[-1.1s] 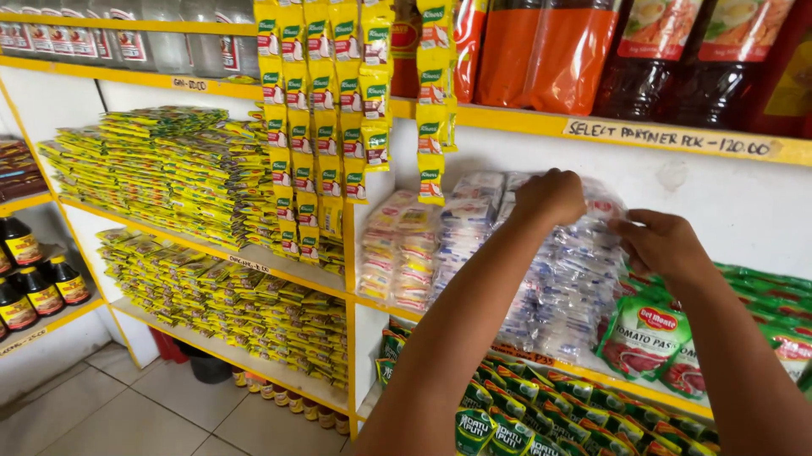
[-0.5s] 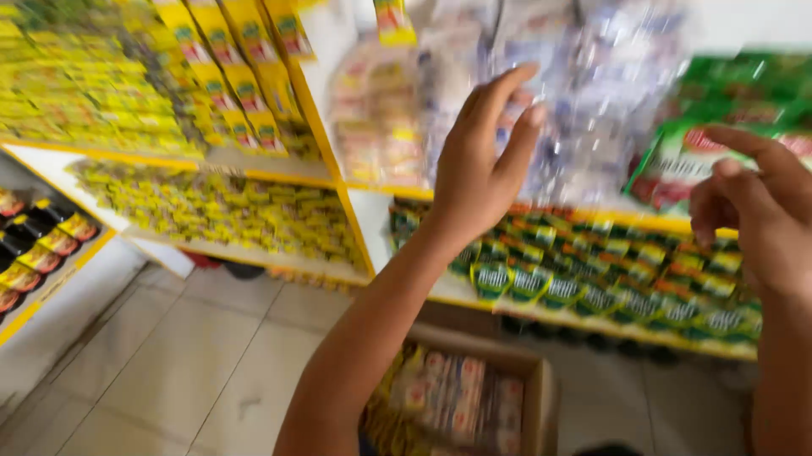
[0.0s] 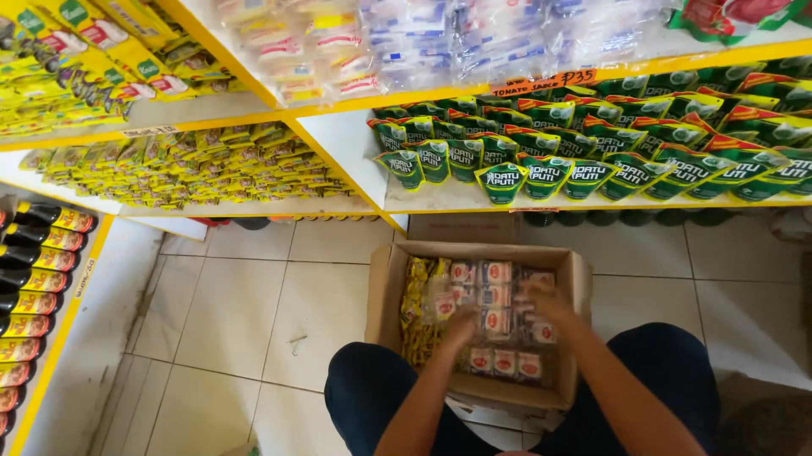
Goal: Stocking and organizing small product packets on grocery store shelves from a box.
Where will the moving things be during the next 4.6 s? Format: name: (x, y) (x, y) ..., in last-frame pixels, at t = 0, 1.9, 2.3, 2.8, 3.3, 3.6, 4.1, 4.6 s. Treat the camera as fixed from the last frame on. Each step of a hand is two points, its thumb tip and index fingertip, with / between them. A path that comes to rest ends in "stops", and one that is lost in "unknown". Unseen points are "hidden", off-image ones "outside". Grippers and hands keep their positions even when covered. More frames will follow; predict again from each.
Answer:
clear pack of white, blue and red sachets: (495, 300) (430, 212) outside outside outside outside outside outside
left hand: (477, 313)/(482, 308) (412, 342)/(377, 228) outside outside outside outside outside outside
right hand: (526, 287)/(520, 283) (534, 211)/(532, 166) unknown

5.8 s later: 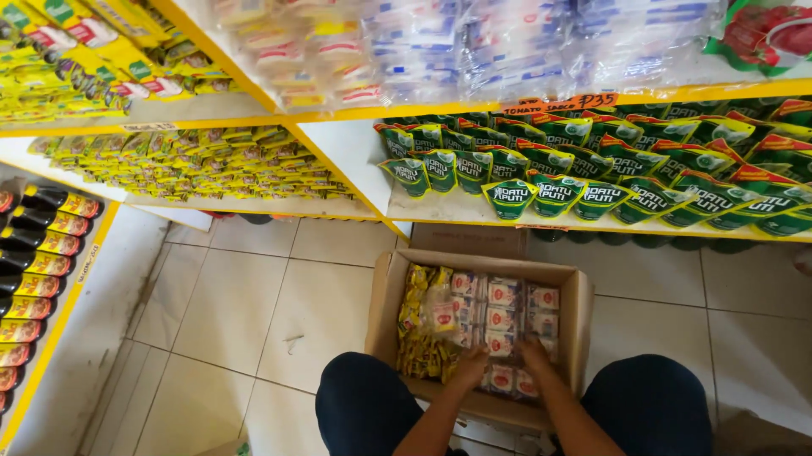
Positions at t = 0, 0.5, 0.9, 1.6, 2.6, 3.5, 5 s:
clear pack of white, blue and red sachets: (502, 319) (502, 312) (492, 330) (453, 332) outside outside outside
left hand: (491, 344)/(493, 341) (480, 353)/(480, 338) (464, 373)/(458, 352) (441, 371)/(426, 324) outside outside outside
right hand: (516, 340)/(516, 338) (490, 338)/(508, 334) (494, 357)/(496, 356) (491, 364)/(487, 327) (151, 47)/outside outside unknown

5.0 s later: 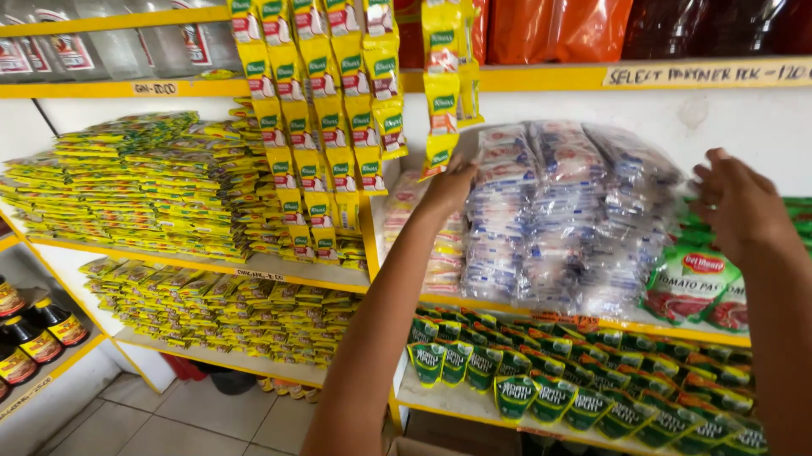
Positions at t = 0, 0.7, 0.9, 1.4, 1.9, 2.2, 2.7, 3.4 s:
left hand: (478, 166)/(468, 165) outside outside outside outside outside outside outside
right hand: (722, 161)/(708, 160) outside outside outside outside outside outside outside

